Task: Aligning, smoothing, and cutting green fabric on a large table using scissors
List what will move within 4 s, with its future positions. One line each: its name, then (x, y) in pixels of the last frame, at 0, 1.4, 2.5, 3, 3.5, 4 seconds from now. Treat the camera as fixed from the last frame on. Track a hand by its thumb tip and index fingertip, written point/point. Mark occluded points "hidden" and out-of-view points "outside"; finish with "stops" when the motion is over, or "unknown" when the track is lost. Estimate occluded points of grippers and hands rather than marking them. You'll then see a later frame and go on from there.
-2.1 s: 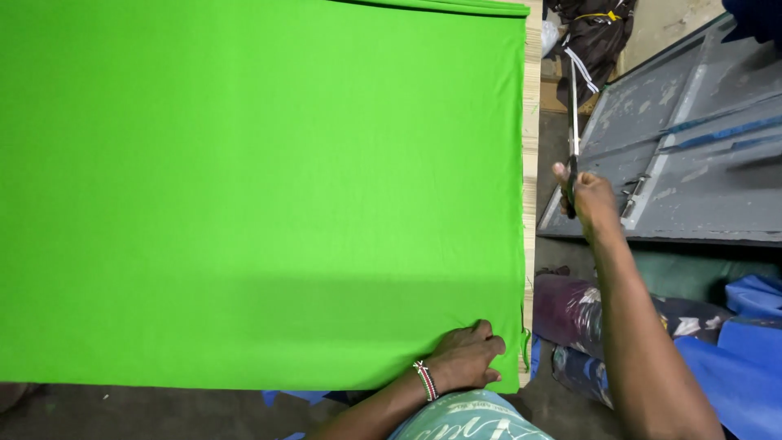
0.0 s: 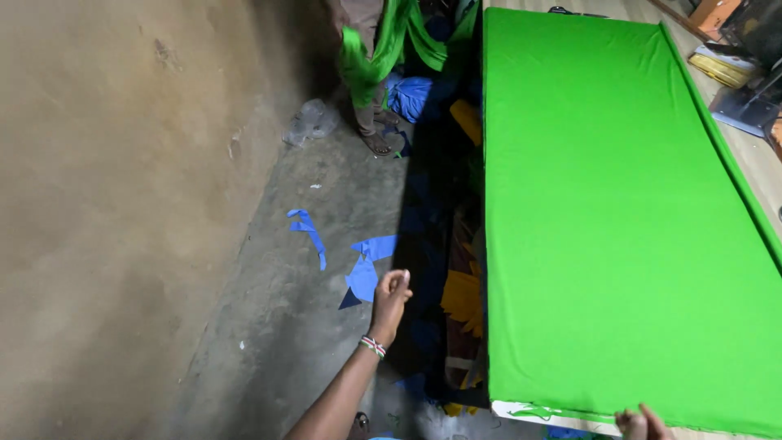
long loose piece of green fabric: (379, 51) (382, 261) (382, 234) (411, 263) (379, 205) (393, 256)
left hand: (407, 272)/(406, 274) (306, 384)/(306, 350) outside outside/(425, 423) (353, 305)/(358, 305) (347, 331)/(348, 316)
right hand: (632, 417)/(642, 391) (450, 392)/(444, 370) (397, 370)/(390, 367) (458, 373)/(445, 385) (430, 401)/(436, 428) (504, 375)/(488, 375)

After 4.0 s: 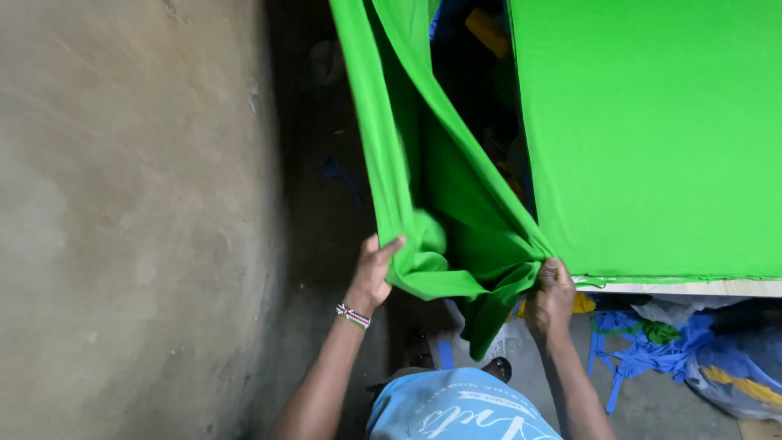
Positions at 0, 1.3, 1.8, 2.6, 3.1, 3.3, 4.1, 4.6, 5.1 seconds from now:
long loose piece of green fabric: (430, 171) (430, 164) (444, 188) (460, 214) (478, 200) (459, 181) (451, 179) (434, 169) (429, 185)
left hand: (400, 234)/(398, 224) (397, 287)/(402, 280) (456, 320)/(452, 310) (484, 359)/(476, 347) (442, 336)/(438, 330) (484, 352)/(478, 328) (477, 328)/(473, 316) (471, 306)/(464, 303) (461, 320)/(465, 325)
right hand: (551, 257)/(536, 259) (497, 349)/(506, 363) (538, 376)/(534, 383) (526, 391)/(542, 406) (558, 368)/(547, 365) (531, 370)/(521, 370) (540, 352)/(537, 352) (506, 336)/(508, 334) (479, 342)/(480, 332)

